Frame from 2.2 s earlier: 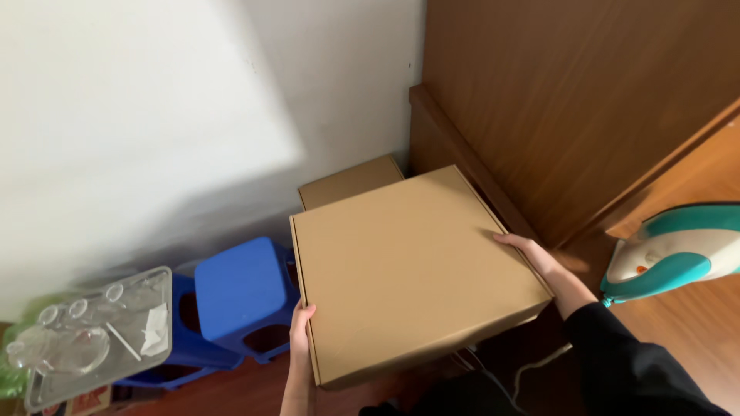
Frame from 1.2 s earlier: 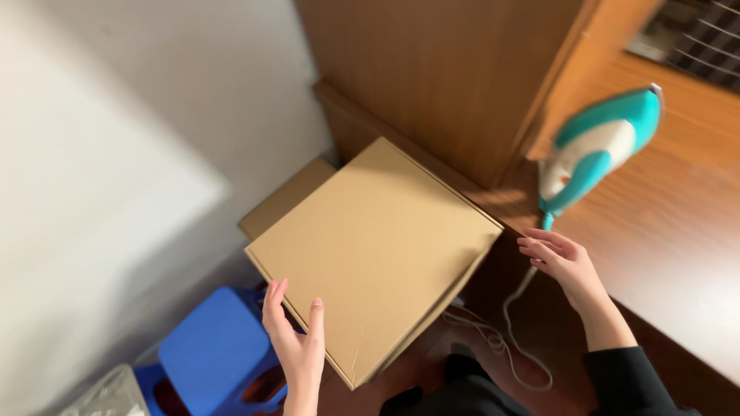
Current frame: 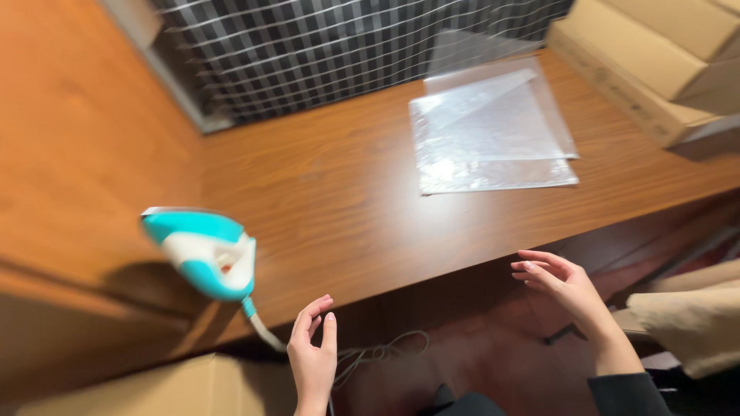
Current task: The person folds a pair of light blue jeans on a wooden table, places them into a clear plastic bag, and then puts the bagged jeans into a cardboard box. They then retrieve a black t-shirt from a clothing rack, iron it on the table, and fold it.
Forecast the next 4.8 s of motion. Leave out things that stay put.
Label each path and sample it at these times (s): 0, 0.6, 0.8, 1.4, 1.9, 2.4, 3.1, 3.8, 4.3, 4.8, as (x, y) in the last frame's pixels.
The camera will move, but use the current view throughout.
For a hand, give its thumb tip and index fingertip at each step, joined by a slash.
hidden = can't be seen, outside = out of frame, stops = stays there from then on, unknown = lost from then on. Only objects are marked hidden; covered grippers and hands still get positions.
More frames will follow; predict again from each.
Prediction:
left hand: (323, 322)/(327, 310) (468, 263)/(481, 261) (499, 280)/(513, 278) (559, 415)/outside outside unknown
right hand: (523, 269)/(512, 258) (718, 406)/(709, 380) outside outside outside unknown

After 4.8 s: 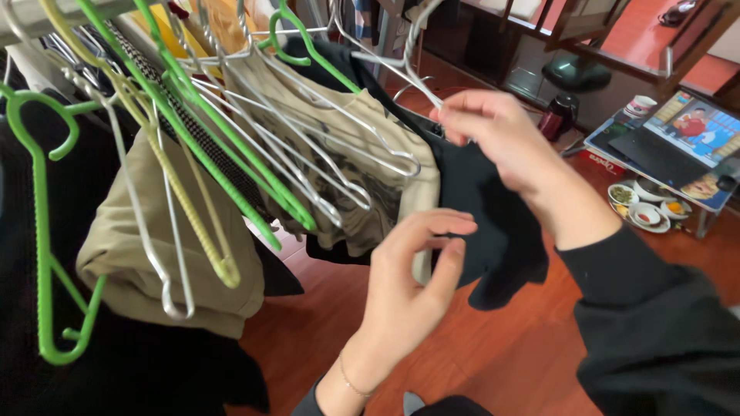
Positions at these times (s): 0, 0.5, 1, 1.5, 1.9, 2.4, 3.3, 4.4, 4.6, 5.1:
black printed t-shirt: (491, 220) (484, 355) (461, 399) (397, 351) outside outside (290, 357) (314, 413) outside outside
white wire hanger: (408, 80) (401, 217) (388, 274) (402, 310) (423, 333) (475, 361) (339, 92) hidden hidden hidden
left hand: (450, 244)/(468, 234) (441, 357)/(419, 312) (432, 393)/(415, 365) outside (400, 406)/(401, 408) (379, 400)/(380, 400) (259, 331)/(257, 331) outside outside outside
right hand: (437, 117)/(437, 128) (420, 252)/(416, 251) (402, 305)/(400, 308) (383, 300)/(390, 311) (431, 321)/(435, 330) (490, 366)/(500, 377) (317, 71)/(324, 81) outside outside outside

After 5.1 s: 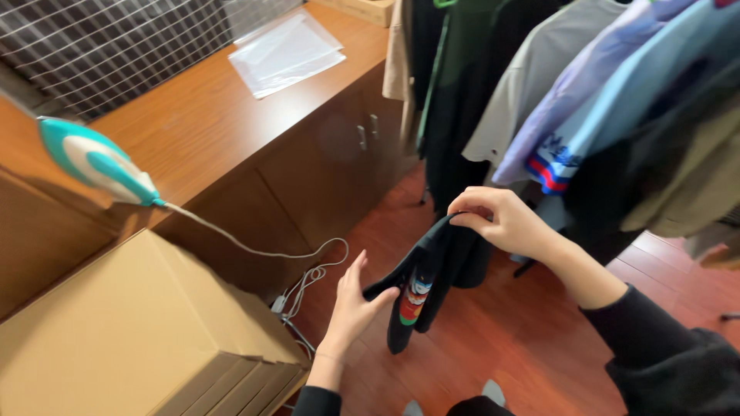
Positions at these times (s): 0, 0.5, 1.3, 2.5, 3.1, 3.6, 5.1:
black printed t-shirt: (425, 280) (403, 262) (346, 192) (251, 107) (255, 121) (262, 139) (267, 121)
left hand: (393, 294)/(361, 254) (291, 291)/(294, 291) (242, 206)/(241, 198) (72, 59)/(77, 58) (118, 91)/(117, 93) (142, 121)/(141, 129) (209, 150)/(193, 144)
right hand: (450, 221)/(449, 224) (399, 164)/(408, 174) (402, 101)/(393, 101) outside (256, 28)/(252, 27) (247, 51)/(257, 53) (276, 87)/(274, 78)

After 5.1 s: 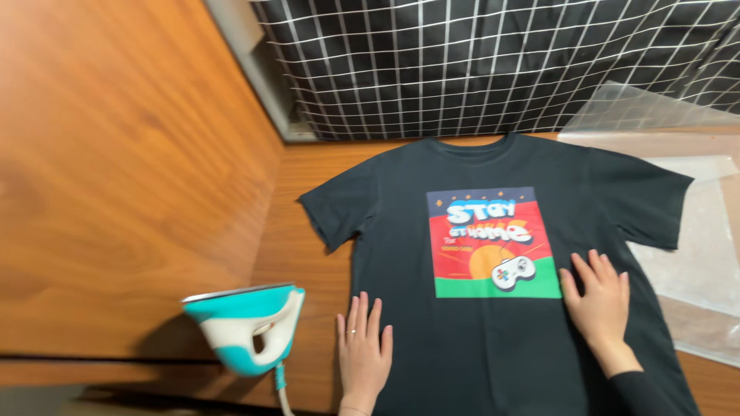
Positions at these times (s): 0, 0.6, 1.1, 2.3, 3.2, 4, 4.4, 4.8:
teal and white iron: (247, 327) (247, 327) (246, 305) (312, 214) (339, 222) (388, 195) (451, 186) (547, 192)
left hand: (385, 329)/(375, 302) (314, 412)/(318, 392) (281, 356)/(279, 346) (299, 178)/(305, 199) (305, 222)/(303, 213) (355, 222)/(343, 204) stops
right hand: (561, 276)/(572, 257) (473, 308)/(480, 288) (454, 295)/(461, 271) (397, 247)/(392, 227) (332, 231)/(322, 199) (380, 199)/(388, 170) (444, 187)/(453, 154) (550, 187)/(551, 168)

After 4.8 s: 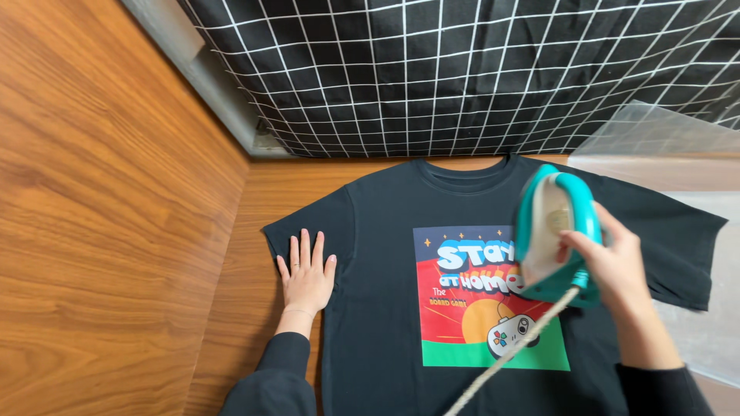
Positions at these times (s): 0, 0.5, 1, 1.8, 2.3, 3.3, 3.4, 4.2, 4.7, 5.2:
teal and white iron: (556, 236) (588, 242) (581, 238) (407, 232) (374, 244) outside outside (648, 354) (643, 243) outside
left hand: (328, 259)/(316, 235) (364, 222)/(358, 217) (637, 227)/(632, 236) (416, 216)/(418, 219) (338, 306)/(335, 288) outside/(318, 400) outside/(317, 401) (426, 308)/(412, 282) (418, 276)/(403, 252) (418, 277)/(399, 253)
right hand: (561, 238)/(563, 212) (652, 254)/(647, 241) (616, 306)/(606, 286) (614, 300)/(599, 279) (560, 282)/(563, 259) outside outside (700, 371)/(672, 388) (676, 240)/(662, 266) outside

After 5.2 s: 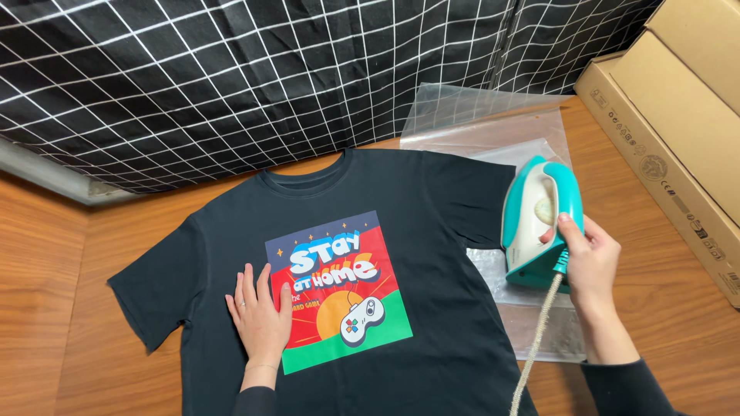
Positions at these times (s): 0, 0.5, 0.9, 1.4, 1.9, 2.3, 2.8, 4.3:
teal and white iron: (541, 223) (477, 210) (474, 217) (451, 210) (411, 271) (320, 343) (214, 406) (368, 328)
left hand: (286, 291)/(264, 272) (438, 220)/(428, 201) (494, 212)/(494, 210) (479, 208)/(468, 202) (428, 276)/(428, 276) (287, 359)/(308, 367) (188, 402)/(179, 376) (233, 350)/(223, 361)
right hand: (559, 218)/(544, 238) (484, 212)/(480, 221) (527, 209)/(500, 205) (508, 214)/(500, 215) (442, 260)/(429, 272) (300, 367)/(301, 348) outside (351, 331)/(357, 330)

